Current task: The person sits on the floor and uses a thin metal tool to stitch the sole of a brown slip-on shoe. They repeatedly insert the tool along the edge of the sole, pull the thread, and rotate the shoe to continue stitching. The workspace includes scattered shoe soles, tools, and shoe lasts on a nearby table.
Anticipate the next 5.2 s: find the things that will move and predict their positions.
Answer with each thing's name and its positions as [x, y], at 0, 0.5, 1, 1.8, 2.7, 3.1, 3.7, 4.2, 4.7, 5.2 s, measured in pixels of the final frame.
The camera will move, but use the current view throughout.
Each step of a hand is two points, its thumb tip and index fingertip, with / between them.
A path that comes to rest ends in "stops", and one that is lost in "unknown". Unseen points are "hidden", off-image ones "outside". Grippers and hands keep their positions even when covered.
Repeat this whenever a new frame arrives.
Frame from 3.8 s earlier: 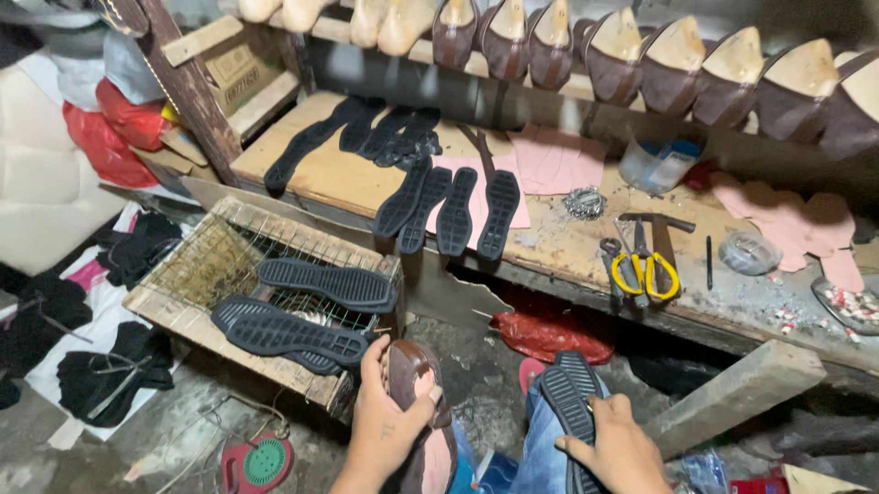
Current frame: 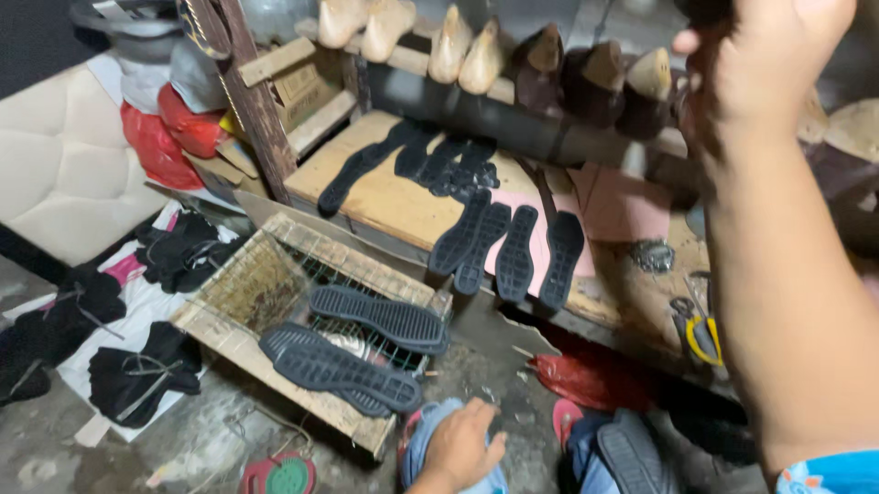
brown slip-on shoe with pink underside: hidden [479, 474] outside outside outside outside outside outside outside outside
black ribbed rubber sole: [633, 460] [633, 460] outside outside [452, 465] outside stops
black ribbed rubber sole: [637, 431] [637, 431] [637, 431] [637, 431] [637, 431] [637, 431] [569, 465] [456, 462] [431, 459] [437, 459]
left hand: [509, 434]/[502, 409] [425, 433]/[427, 410] outside/[429, 468] [478, 475]/[457, 444] outside outside/[435, 471] [426, 457]/[443, 431] [461, 457]/[450, 431] [419, 446]/[413, 426] [436, 461]/[423, 436]
right hand: outside outside/[542, 478] outside outside [443, 437]/[434, 402] [587, 469]/[600, 438] outside/[613, 485] [492, 489]/[496, 472] outside outside

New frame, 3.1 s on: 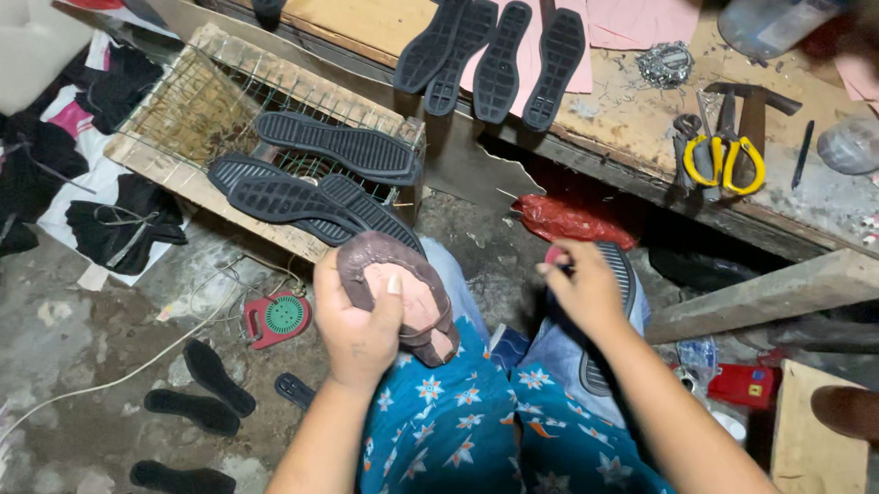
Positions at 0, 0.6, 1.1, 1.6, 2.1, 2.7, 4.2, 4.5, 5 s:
brown slip-on shoe with pink underside: [400, 295] [412, 290] [404, 313] [388, 305] [397, 304] [410, 310] [388, 312] [388, 304] [385, 299]
black ribbed rubber sole: [608, 313] [537, 294] [420, 310] [396, 303] [402, 300] [419, 309] [388, 302] stops
left hand: [392, 282]/[363, 249] [357, 240]/[378, 219] [389, 236]/[381, 217] [347, 229]/[344, 214] [366, 243]/[356, 223] [411, 278]/[386, 243] [345, 264]/[333, 250] [428, 307]/[371, 284] [406, 294]/[398, 261]
right hand: [531, 258]/[549, 232] [560, 287]/[554, 270] [425, 268]/[433, 255] [449, 380]/[453, 304] [455, 381]/[461, 311] [465, 382]/[471, 321] [462, 357]/[457, 308] [461, 364]/[459, 314] [476, 386]/[473, 318]

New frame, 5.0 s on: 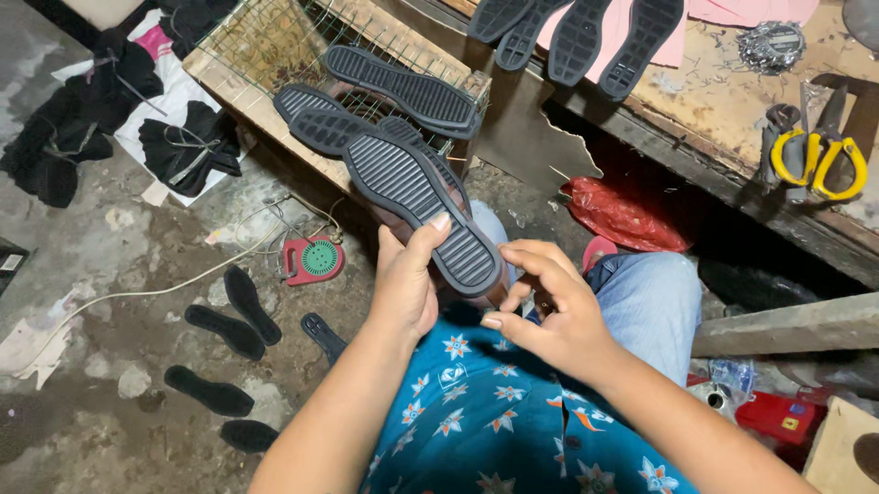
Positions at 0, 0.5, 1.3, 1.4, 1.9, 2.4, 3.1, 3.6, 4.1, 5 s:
brown slip-on shoe with pink underside: [419, 222] [436, 216] [484, 206] [489, 204] [467, 176] [471, 179] [494, 169] [507, 167] [520, 188] [509, 210]
black ribbed rubber sole: [423, 210] [436, 212] [506, 199] [510, 198] [483, 163] [490, 167] [509, 159] [521, 159] [526, 183] [504, 202]
left hand: [441, 220]/[437, 191] [467, 243]/[442, 181] [549, 276]/[513, 192] [549, 263]/[510, 188] [536, 208]/[486, 176] [545, 216]/[493, 185] [535, 189]/[543, 183] [550, 192]/[557, 192] [553, 245]/[556, 182] [552, 278]/[548, 208]
right hand: [494, 324]/[503, 255] [496, 332]/[519, 284] [525, 316]/[519, 255] [526, 310]/[520, 255] [516, 291]/[562, 221] [526, 287]/[560, 226] [528, 299]/[569, 235] [544, 283]/[583, 233] [582, 285]/[593, 249] [719, 276]/[667, 240]

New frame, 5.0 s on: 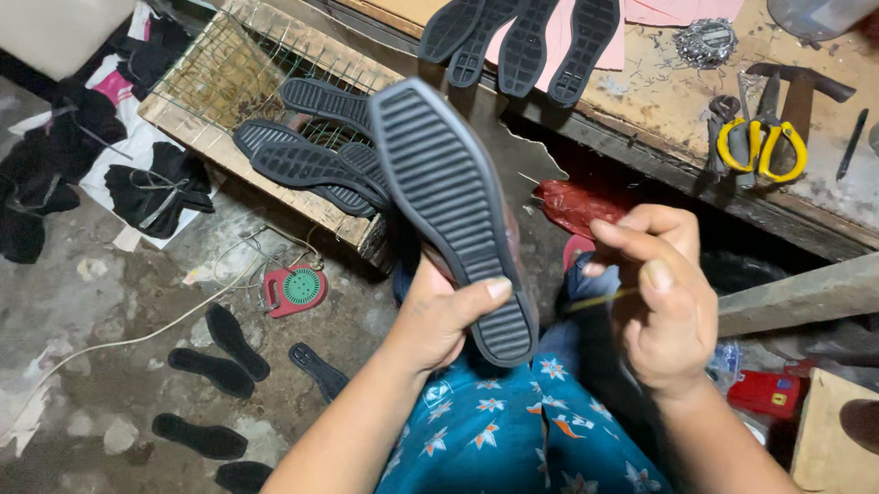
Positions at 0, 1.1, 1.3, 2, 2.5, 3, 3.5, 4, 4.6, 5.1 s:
brown slip-on shoe with pink underside: [460, 226] [387, 227] [384, 222] [408, 234] [407, 235] [407, 233] [412, 203] [420, 206] [416, 203] [404, 196]
black ribbed rubber sole: [455, 220] [401, 214] [391, 211] [403, 231] [402, 231] [400, 228] [424, 196] [433, 194] [433, 190] [420, 184]
thin yellowish metal tool: [604, 298] hidden hidden [532, 283] [520, 295] [520, 296] [556, 269] [559, 274] [535, 293] [517, 292]
left hand: [506, 289]/[498, 220] [446, 227]/[414, 221] [441, 232]/[428, 200] [471, 278]/[452, 223] [471, 277]/[454, 224] [465, 277]/[450, 222] [465, 230]/[456, 197] [468, 212]/[474, 210] [472, 211]/[461, 197] [464, 207]/[419, 197]
right hand: [653, 273]/[606, 242] [480, 308]/[489, 245] [522, 297]/[507, 255] [533, 303]/[526, 276] [516, 309]/[511, 288] [517, 310]/[511, 289] [541, 271]/[540, 267] [545, 276]/[540, 275] [523, 296]/[523, 285] [507, 299]/[504, 284]

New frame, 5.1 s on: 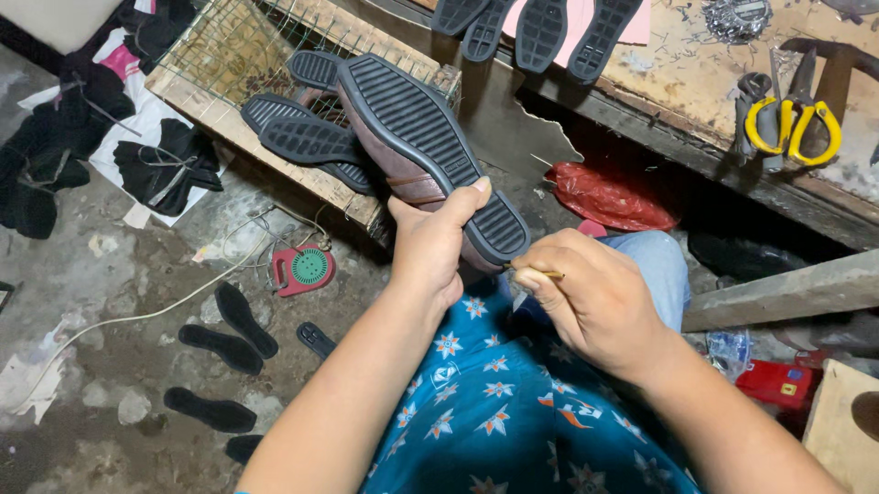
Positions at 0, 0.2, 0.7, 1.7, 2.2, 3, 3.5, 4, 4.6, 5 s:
brown slip-on shoe with pink underside: [418, 172] [416, 168] [418, 161] [436, 177] [453, 183] [445, 209] [452, 221] [450, 220] [478, 254] [472, 263]
black ribbed rubber sole: [434, 159] [434, 154] [436, 147] [456, 166] [473, 171] [456, 205] [451, 216] [450, 215] [488, 270] [479, 276]
thin yellowish metal tool: [536, 272] [523, 271] [500, 255] [499, 250] [494, 237] [547, 258] [533, 249] [534, 261] [553, 222] [541, 230]
left hand: [480, 184]/[432, 173] [480, 184]/[429, 170] [490, 187]/[432, 175] [503, 230]/[437, 184] [507, 237]/[447, 190] [495, 257]/[460, 199] [494, 271]/[475, 207] [495, 270]/[474, 209] [493, 324]/[468, 226] [482, 331]/[460, 239]
right hand: [525, 279]/[522, 263] [513, 280]/[513, 263] [490, 265]/[490, 243] [497, 267]/[490, 244] [502, 263]/[493, 237] [540, 270]/[537, 252] [526, 262]/[527, 240] [526, 273]/[524, 254] [514, 235]/[522, 183] [498, 254]/[499, 208]

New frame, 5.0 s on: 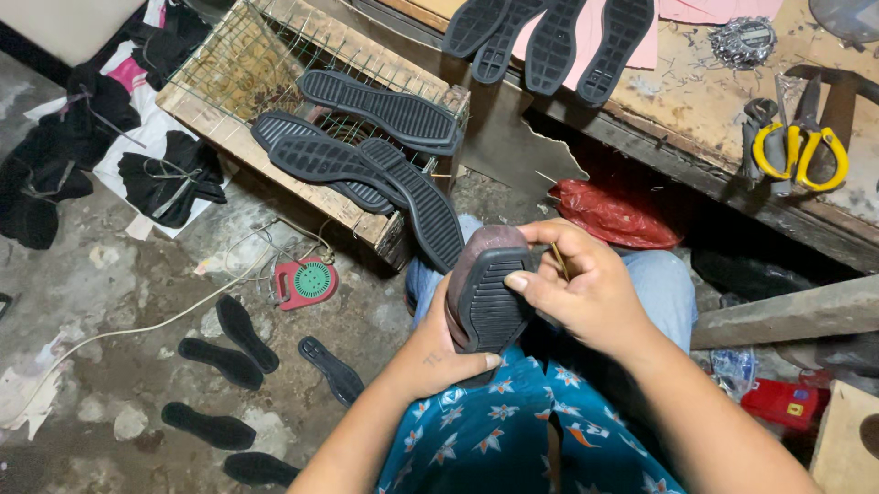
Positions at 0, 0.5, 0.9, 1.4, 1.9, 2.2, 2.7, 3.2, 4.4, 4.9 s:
brown slip-on shoe with pink underside: [486, 291] [489, 291] [493, 290] [496, 291] [491, 294] [487, 292] [470, 292] [433, 300] [425, 299] [415, 300]
black ribbed rubber sole: [494, 306] [489, 320] [495, 320] [493, 323] [492, 321] [490, 319] [477, 318] [440, 321] [419, 315] [412, 318]
thin yellowish metal tool: [559, 262] [559, 273] [559, 286] [559, 306] [573, 303] [571, 301] [554, 312] [490, 316] [490, 340] [479, 341]
left hand: [497, 362]/[474, 266] [514, 294]/[507, 236] [522, 291]/[517, 250] [524, 294]/[525, 255] [518, 292]/[515, 250] [513, 291]/[508, 250] [486, 288]/[480, 254] [438, 294]/[425, 255] [389, 280]/[386, 249] [377, 281]/[379, 251]
right hand: [515, 286]/[517, 238] [523, 302]/[519, 254] [612, 299]/[591, 272] [550, 321]/[542, 295] [561, 311]/[550, 294] [560, 308]/[550, 291] [542, 322]/[533, 299] [490, 342]/[474, 308] [493, 366]/[477, 332] [487, 373]/[470, 334]

